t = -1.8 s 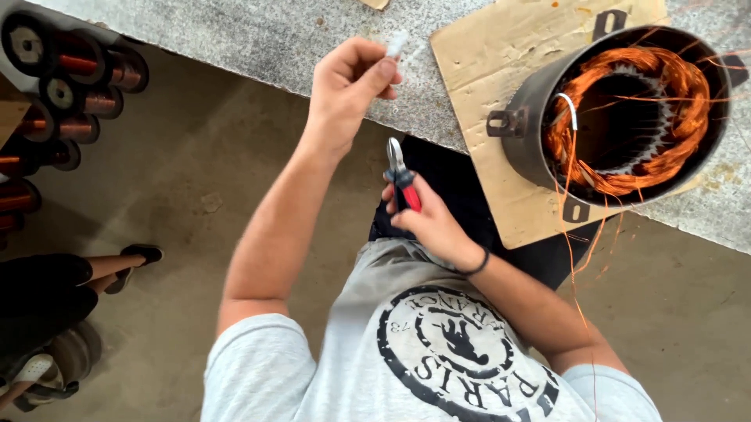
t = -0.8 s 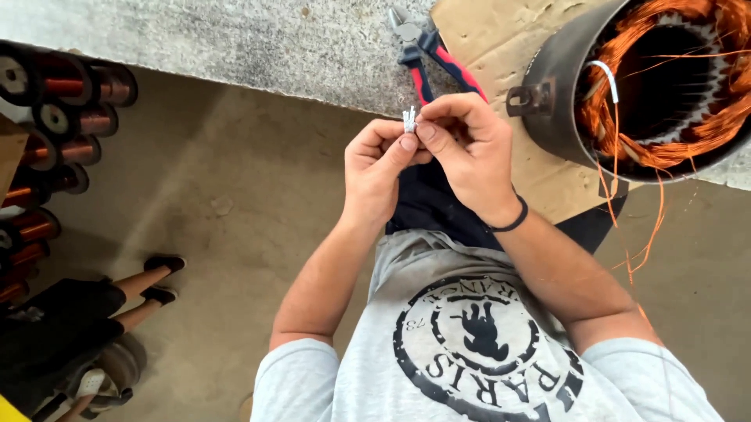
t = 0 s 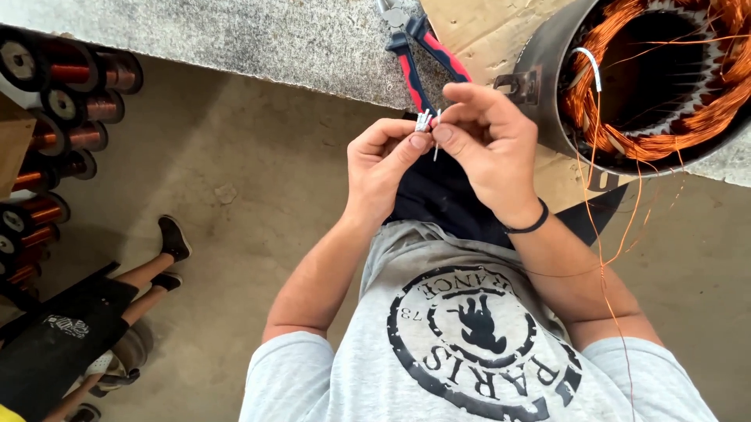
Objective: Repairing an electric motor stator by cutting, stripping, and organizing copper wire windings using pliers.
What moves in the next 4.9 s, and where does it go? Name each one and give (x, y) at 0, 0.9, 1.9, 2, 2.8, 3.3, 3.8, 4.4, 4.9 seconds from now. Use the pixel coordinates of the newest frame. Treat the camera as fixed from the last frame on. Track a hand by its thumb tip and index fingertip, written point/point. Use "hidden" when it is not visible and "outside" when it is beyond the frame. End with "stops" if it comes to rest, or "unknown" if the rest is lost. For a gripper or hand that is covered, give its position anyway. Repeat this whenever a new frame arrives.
red and dark blue cutting pliers: (411, 45) (411, 45) (405, 75) (414, 85) (435, 174) (437, 178) (441, 184) (406, 175) (442, 228)
bunch of short thin white sleeves: (425, 123) (426, 119) (359, 129) (352, 135) (379, 185) (385, 191) (387, 195) (331, 177) (358, 138)
left hand: (424, 135)/(423, 124) (424, 137)/(426, 131) (362, 144)/(358, 149) (354, 148)/(347, 156) (372, 200)/(373, 196) (375, 207)/(377, 204) (375, 208)/(377, 206) (330, 193)/(330, 190) (367, 151)/(367, 144)
right hand: (435, 123)/(447, 90) (425, 126)/(428, 112) (401, 121)/(425, 55) (416, 142)/(439, 76) (444, 185)/(412, 151) (438, 177)/(414, 153) (432, 168)/(417, 167) (416, 208)/(390, 181) (456, 242)/(437, 212)

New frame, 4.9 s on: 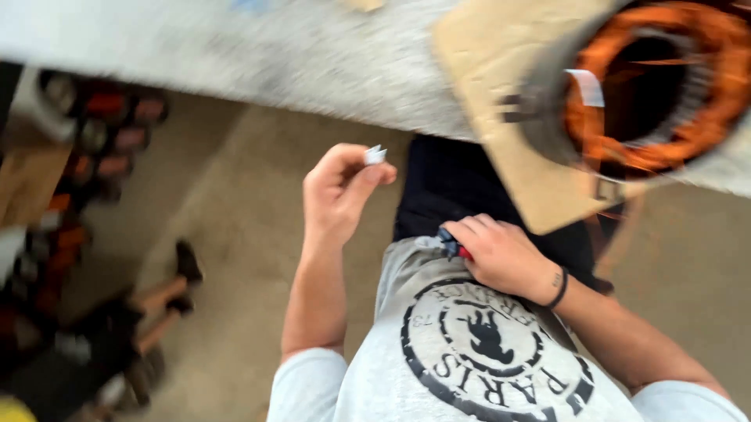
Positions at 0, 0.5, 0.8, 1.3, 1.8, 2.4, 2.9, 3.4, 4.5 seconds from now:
red and dark blue cutting pliers: (453, 245) outside outside stops
bunch of short thin white sleeves: (374, 156) (485, 49) (500, 64) outside outside (437, 29) (418, 67) (416, 76) (407, 64)
dark stator with copper windings: (636, 91) (636, 91) (636, 91) (636, 91) (626, 98) (622, 84) (644, 59) stops
square cardboard sheet: (569, 94) (569, 94) (569, 94) (569, 94) (571, 99) (563, 89) (577, 78) stops
left hand: (382, 167)/(383, 161) (484, 67)/(481, 62) (496, 72)/(490, 73) outside outside (440, 43)/(436, 43) (413, 72)/(402, 76) (414, 79)/(408, 76) (395, 75)/(410, 44)
right hand: (466, 258)/(448, 229) outside outside outside (606, 216)/(667, 144) (657, 191)/(665, 101) (653, 118)/(678, 44) (663, 105)/(682, 57) (665, 106)/(689, 73)

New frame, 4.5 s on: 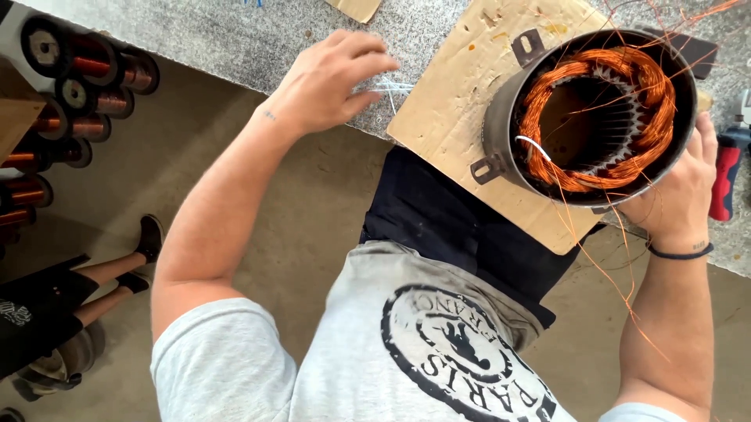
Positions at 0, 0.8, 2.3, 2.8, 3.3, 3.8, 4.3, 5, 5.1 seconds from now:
bunch of short thin white sleeves: (388, 87) (389, 90) (405, 87) stops
dark stator with copper windings: (593, 117) (590, 120) (589, 125) (597, 136) (609, 126) stops
square cardboard sheet: (543, 122) (541, 124) (542, 126) (556, 123) stops
long white insulation sleeve: hidden hidden hidden hidden hidden outside hidden (674, 314) (627, 342)
left hand: (376, 95)/(393, 70) (392, 98)/(396, 73) (419, 148)/(427, 121) (429, 170)/(438, 145) (447, 227)/(438, 228) (446, 216)/(433, 218) (446, 214)/(434, 216) (489, 266)/(482, 267) (520, 309)/(512, 306)
right hand: (609, 160)/(632, 134) (607, 159)/(632, 134) (609, 161)/(634, 139) (632, 176)/(651, 157) outside unknown

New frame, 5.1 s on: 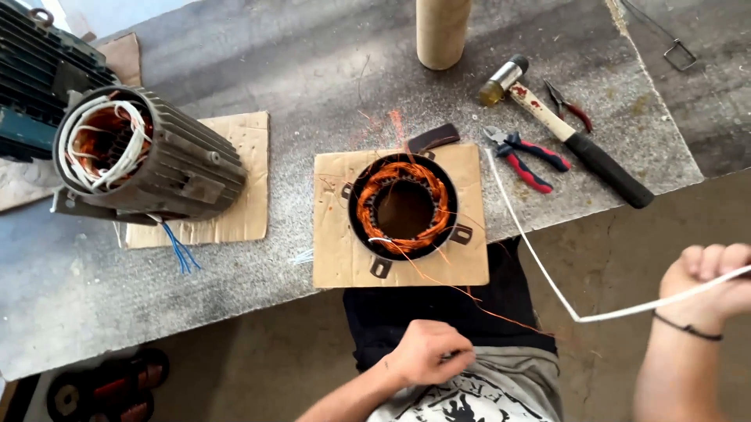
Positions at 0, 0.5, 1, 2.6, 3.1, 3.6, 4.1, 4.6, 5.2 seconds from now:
red and dark blue cutting pliers: (519, 152) (519, 152) (519, 152) (519, 152) (519, 152) (519, 152) (519, 152) (517, 155) (537, 302)
long white insulation sleeve: (582, 319) (565, 314) (555, 280) (531, 0) (531, 0) (531, 0) hidden hidden hidden
medium white insulation sleeve: hidden hidden hidden hidden hidden (505, 306) (392, 343) (392, 328) (398, 312)
left hand: (473, 352)/(469, 354) (493, 327)/(487, 292) (492, 320)/(497, 326) (491, 318)/(497, 311) (483, 327)/(490, 321) (483, 321)/(479, 290) (402, 364)/(415, 332) (414, 325)/(418, 321) (416, 308)/(421, 302)
right hand: outside/(742, 265) (463, 322)/(464, 322) (497, 341)/(499, 315) unknown

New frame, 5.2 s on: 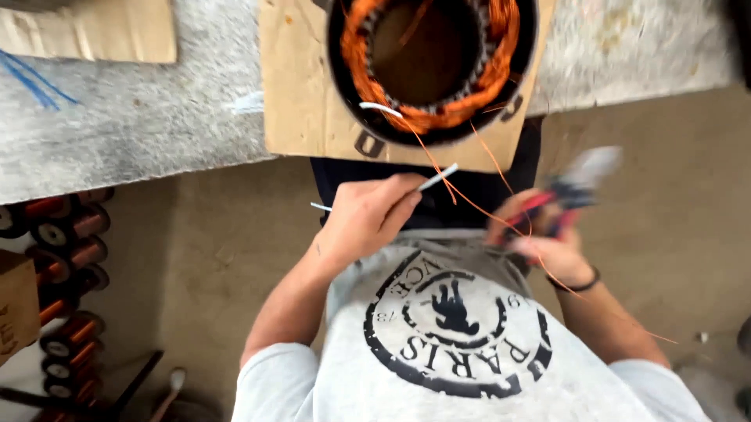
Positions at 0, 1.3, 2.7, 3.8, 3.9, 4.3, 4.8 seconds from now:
red and dark blue cutting pliers: (563, 197) (426, 202) (411, 199) (406, 175) (407, 175) (414, 199) (415, 215)
medium white insulation sleeve: (387, 198) (346, 225) (330, 227) (261, 132) (263, 132) (283, 189) (306, 252)
left hand: (413, 196)/(421, 188) (375, 212)/(382, 209) (380, 208)/(378, 196) (328, 66)/(310, 71) (335, 60)/(303, 38) (323, 224)/(329, 186) (368, 228)/(362, 171)
right hand: (511, 252)/(504, 223) (425, 211)/(406, 179) (401, 204)/(388, 182) (403, 197)/(389, 168) (403, 197)/(390, 168) (392, 228)/(386, 204) (369, 227)/(367, 214)

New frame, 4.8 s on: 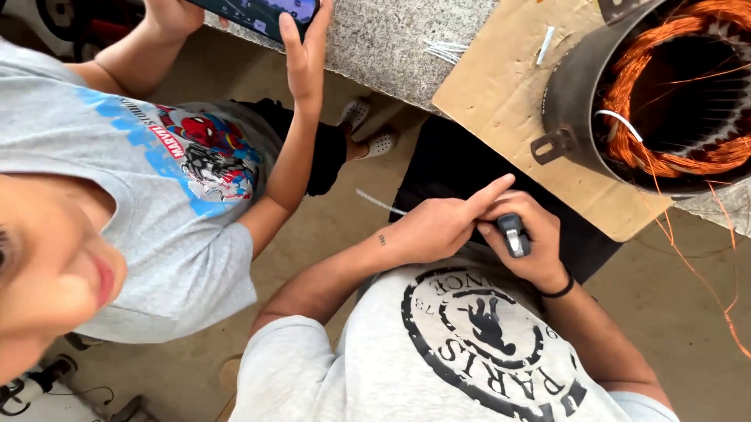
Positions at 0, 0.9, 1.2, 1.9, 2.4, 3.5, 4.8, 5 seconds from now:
red and dark blue cutting pliers: (513, 236) (486, 209) (486, 209) (483, 204) (485, 207) (464, 202) (493, 223) (517, 210)
medium white insulation sleeve: (401, 212) (434, 193) (436, 197) (437, 199) (440, 201) (405, 100) (418, 203) (414, 193)
left hand: (469, 223)/(506, 172) (462, 194)/(469, 194) (466, 191)/(469, 191) (467, 194)/(463, 202) (469, 199)/(467, 209) (520, 70)/(480, 95) (454, 214)/(471, 192) (451, 200)/(449, 197)
right hand: (477, 223)/(486, 211) (469, 226)/(473, 204) (475, 220)/(479, 200) (476, 219)/(474, 178) (480, 210)/(476, 190) (466, 212)/(467, 193) (469, 212)/(474, 207) (486, 198)/(487, 198)

